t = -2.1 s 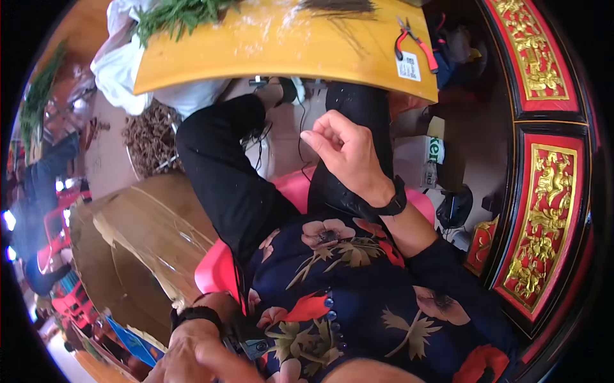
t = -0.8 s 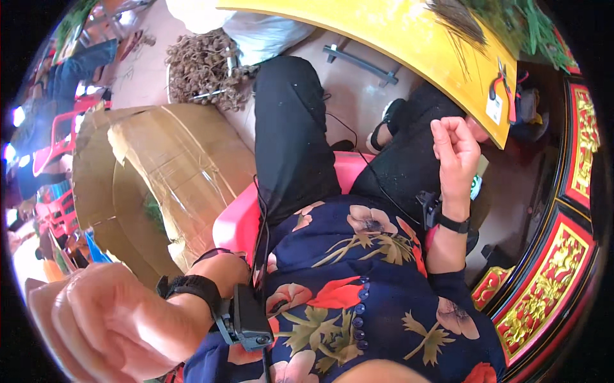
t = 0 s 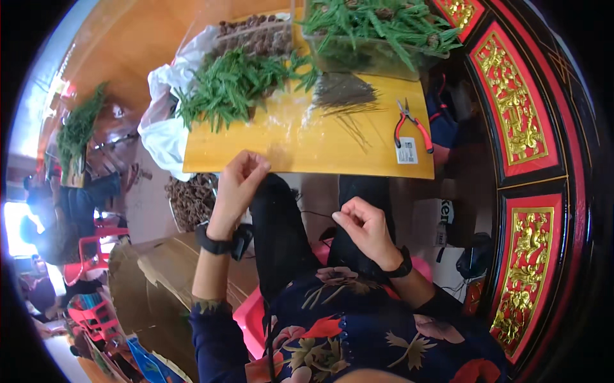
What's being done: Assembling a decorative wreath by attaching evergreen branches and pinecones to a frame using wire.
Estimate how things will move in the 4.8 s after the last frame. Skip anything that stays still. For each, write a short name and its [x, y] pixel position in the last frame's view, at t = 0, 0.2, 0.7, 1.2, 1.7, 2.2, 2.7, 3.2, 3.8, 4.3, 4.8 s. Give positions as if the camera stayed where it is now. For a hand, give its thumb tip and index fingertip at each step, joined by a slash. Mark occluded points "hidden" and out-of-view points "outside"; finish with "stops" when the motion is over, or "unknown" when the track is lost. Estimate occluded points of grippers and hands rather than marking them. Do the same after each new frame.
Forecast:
small brown pinecone: hidden hidden hidden [238, 112] [238, 112] [238, 112] [238, 112] [238, 112] [258, 153] [257, 178] [262, 184]
single evergreen sprig: hidden hidden hidden hidden hidden [254, 106] [279, 122] stops
thin dark wire: hidden hidden hidden hidden hidden hidden hidden hidden [329, 137] [322, 159] [307, 168]
pile of evergreen sprigs: [228, 88] [228, 88] [230, 82] [223, 96] [224, 92] [222, 96] [221, 90] [214, 93] stops
cluster of small pinecones: hidden hidden hidden [265, 79] [278, 87] [289, 94] [300, 101] [303, 107] stops
left hand: [267, 162]/[263, 162] [274, 107]/[270, 96] [249, 72]/[240, 54] [210, 84]/[195, 83] [219, 94]/[201, 89] [221, 94]/[202, 89] [223, 87]/[205, 81] [258, 124]/[257, 110] [262, 162]/[262, 146] [266, 186]/[263, 163] [268, 190]/[267, 168]
right hand: [338, 215]/[347, 219] [336, 216]/[346, 218] [341, 211]/[351, 213] [282, 117]/[284, 108] [244, 92]/[259, 68] [266, 118]/[270, 91] [301, 121]/[299, 93] [360, 137]/[363, 132] [346, 147]/[343, 144] [329, 174]/[334, 165] [333, 163]/[335, 160]

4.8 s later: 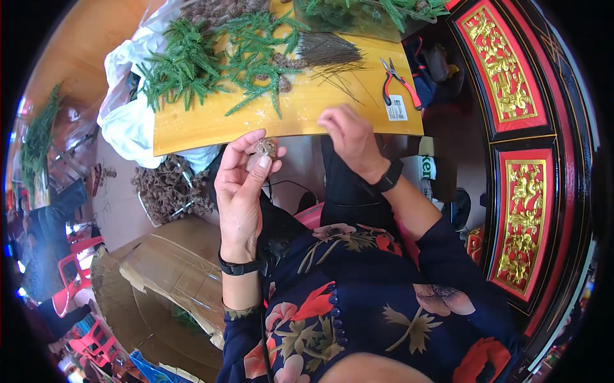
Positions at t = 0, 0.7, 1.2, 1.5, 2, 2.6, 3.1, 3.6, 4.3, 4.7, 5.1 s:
small brown pinecone: [265, 148] [261, 149] [260, 150] [261, 149] [274, 155] [270, 165] [266, 178] [278, 187] [277, 193] [297, 172] [297, 172]
thin dark wire: [301, 130] [279, 153] [277, 154] [278, 153] [281, 159] [285, 167] [275, 176] [264, 185] [274, 173] [289, 149] [289, 152]
left hand: [267, 157]/[261, 132] [255, 156]/[257, 132] [257, 158]/[251, 133] [259, 159]/[251, 137] [252, 160]/[254, 140] [237, 169]/[247, 155] [239, 181]/[252, 167] [252, 188]/[263, 177] [260, 187]/[261, 184] [281, 171]/[274, 162] [293, 164]/[295, 163]
right hand: [325, 124]/[327, 120] [297, 159]/[295, 153] [294, 159]/[296, 155] [295, 157]/[297, 153] [291, 164]/[300, 165] [299, 178]/[304, 175] [289, 171]/[291, 167] [293, 173]/[297, 170] [289, 173]/[283, 162] [288, 160]/[281, 159] [295, 157]/[292, 159]

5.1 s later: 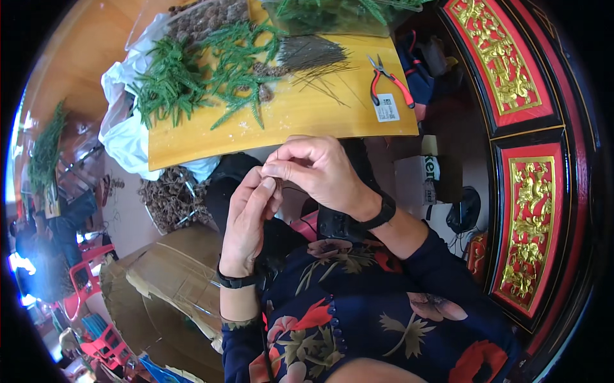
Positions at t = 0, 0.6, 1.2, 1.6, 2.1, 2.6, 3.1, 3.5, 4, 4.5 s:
right hand: [270, 170]/[268, 172] [271, 172]/[267, 170] [275, 170]/[274, 166] [275, 163]/[269, 151] [275, 170]/[267, 162] [279, 171]/[268, 169] [275, 173]/[269, 168] [277, 175]/[269, 160] [278, 174]/[266, 177] [281, 173]/[276, 168]

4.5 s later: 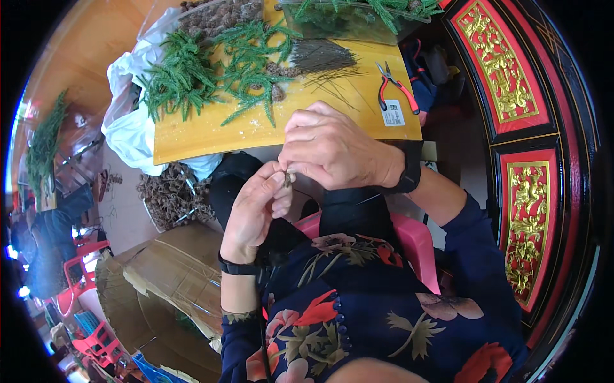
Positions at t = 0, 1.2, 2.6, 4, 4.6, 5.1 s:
small brown pinecone: [288, 178] [296, 128] [253, 173] [288, 167] [287, 174] [300, 158]
single evergreen sprig: [254, 99] [259, 79] [231, 134] [249, 150] [256, 150] [278, 150]
thin dark wire: hidden [309, 112] [256, 150] [293, 143] hidden hidden
left hand: [281, 173]/[291, 176] [263, 99]/[258, 90] [222, 151]/[222, 141] [230, 157]/[222, 140] [238, 156]/[229, 137] [258, 162]/[258, 153]
right hand: [295, 169]/[291, 164] [312, 115]/[306, 117] [258, 156]/[261, 156] [299, 150]/[295, 149] [292, 161]/[295, 156] [303, 152]/[304, 146]

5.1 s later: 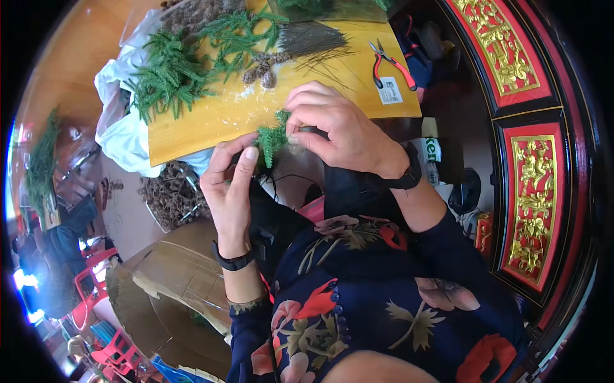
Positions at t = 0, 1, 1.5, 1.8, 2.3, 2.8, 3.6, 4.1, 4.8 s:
small brown pinecone: [296, 145] [272, 164] hidden hidden hidden hidden hidden [270, 156] [280, 151]
single evergreen sprig: [272, 138] [250, 126] [250, 129] [257, 128] [259, 130] [261, 129] [265, 126] [259, 129] [264, 132]
left hand: [253, 152]/[253, 143] [245, 146]/[237, 135] [238, 146]/[233, 133] [234, 145]/[237, 136] [253, 146]/[253, 143] [237, 141]/[246, 142] [242, 151]/[251, 142] [242, 150]/[247, 143] [261, 152]/[261, 149]
right hand: [298, 138]/[298, 132] [271, 147]/[277, 142] [275, 145]/[281, 140] [278, 143]/[285, 139] [277, 142]/[283, 137] [278, 146]/[286, 144] [274, 158]/[256, 142] [275, 158]/[262, 135] [282, 155]/[273, 127]

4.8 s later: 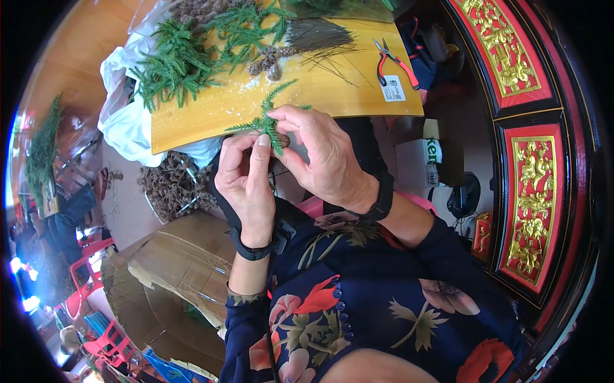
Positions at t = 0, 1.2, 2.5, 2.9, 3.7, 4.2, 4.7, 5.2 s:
red-handled pliers: [390, 61] [390, 61] [390, 61] [390, 61] [390, 61] [390, 61] [389, 61] [355, 89]
small brown pinecone: [282, 141] [292, 156] hidden hidden [282, 187] [286, 177] [278, 164] [271, 173]
single evergreen sprig: [268, 122] [279, 141] [309, 157] [298, 172] [297, 166] [294, 163] [286, 144] [287, 153]
left hand: [263, 142]/[263, 139] [277, 146]/[276, 140] [307, 150]/[307, 145] [285, 161]/[291, 158] [284, 157]/[287, 156] [284, 154]/[285, 153] [267, 143]/[269, 140] [262, 147]/[268, 143]
right hand: [284, 145]/[277, 116] [283, 131]/[281, 129] [320, 141]/[308, 133] [308, 153]/[286, 151] [297, 138]/[278, 133] [300, 142]/[290, 131] [383, 84]/[400, 65] [361, 98]/[361, 85]

